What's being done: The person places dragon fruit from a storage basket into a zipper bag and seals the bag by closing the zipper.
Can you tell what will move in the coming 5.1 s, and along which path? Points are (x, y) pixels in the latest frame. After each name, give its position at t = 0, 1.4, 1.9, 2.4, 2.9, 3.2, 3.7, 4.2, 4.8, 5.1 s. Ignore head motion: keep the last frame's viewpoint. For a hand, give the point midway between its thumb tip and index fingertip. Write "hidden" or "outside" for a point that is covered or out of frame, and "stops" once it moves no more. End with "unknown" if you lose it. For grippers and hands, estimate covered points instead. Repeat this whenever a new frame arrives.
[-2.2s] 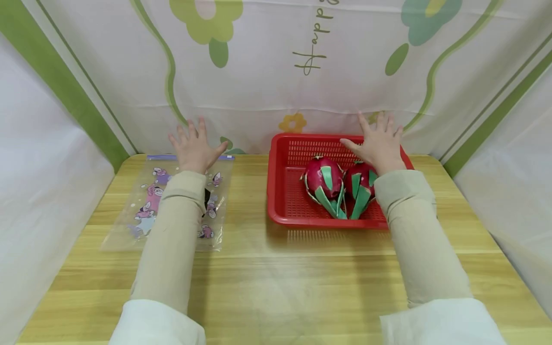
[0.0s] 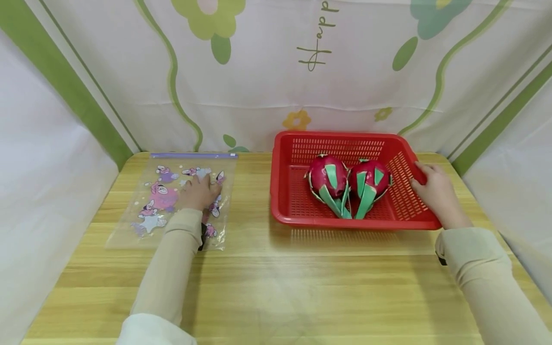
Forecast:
left hand: (211, 179) (207, 179) (211, 184) (211, 183) (206, 183) (207, 186) (198, 178) (203, 185) (205, 182) (208, 183)

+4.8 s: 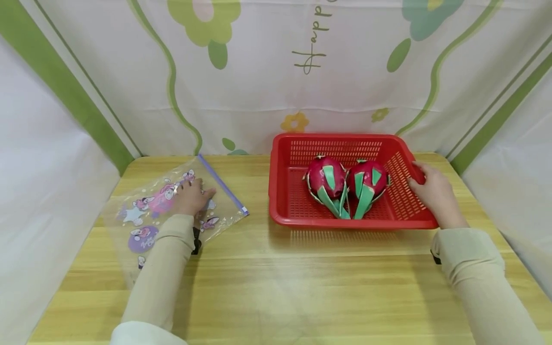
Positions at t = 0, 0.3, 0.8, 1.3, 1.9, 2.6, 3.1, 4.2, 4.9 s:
clear printed zipper bag: (172, 212) (173, 212) (172, 210) (173, 211) (173, 210) (174, 207) (175, 199) (178, 196) (179, 196)
left hand: (205, 185) (208, 187) (210, 188) (201, 184) (210, 185) (214, 186) (218, 186) (232, 188) (230, 192)

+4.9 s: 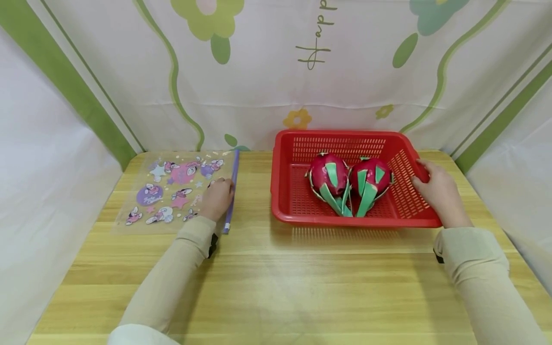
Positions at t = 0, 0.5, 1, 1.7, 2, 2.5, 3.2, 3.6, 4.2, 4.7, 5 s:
right hand: (418, 168) (418, 167) (418, 168) (404, 169) (376, 173) (372, 174) (374, 170) (374, 167) (377, 168) (376, 164) (375, 163)

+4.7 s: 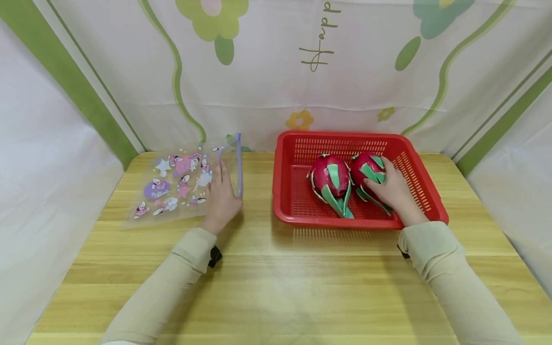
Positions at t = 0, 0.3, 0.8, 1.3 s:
red dragon fruit with green leaves: (368, 173) (368, 175) (372, 167) (380, 158)
right hand: (377, 166) (377, 165) (383, 158) (393, 150)

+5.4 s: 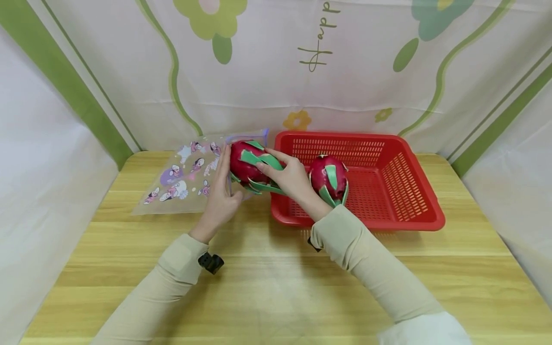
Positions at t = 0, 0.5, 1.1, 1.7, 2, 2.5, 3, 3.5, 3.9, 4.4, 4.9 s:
red dragon fruit with green leaves: (253, 164) (251, 167) (243, 177) (244, 184) (244, 184) (241, 181) stops
left hand: (233, 169) (232, 171) (229, 171) (228, 170) (227, 170) (225, 169) stops
right hand: (260, 155) (261, 160) (250, 174) (242, 181) (248, 188) (254, 182) (254, 180) (294, 170) (319, 174) (324, 179) (326, 182)

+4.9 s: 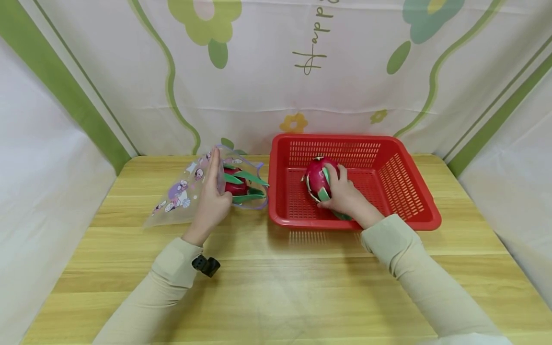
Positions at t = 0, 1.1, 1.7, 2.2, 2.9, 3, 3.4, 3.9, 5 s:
red dragon fruit with green leaves: (323, 179) (321, 178) (322, 176) (323, 174) (325, 170) (325, 170) (322, 159) (309, 149) (263, 177)
right hand: (323, 183) (324, 180) (325, 177) (326, 174) (330, 170) (331, 169) (329, 158) (318, 151) (274, 179)

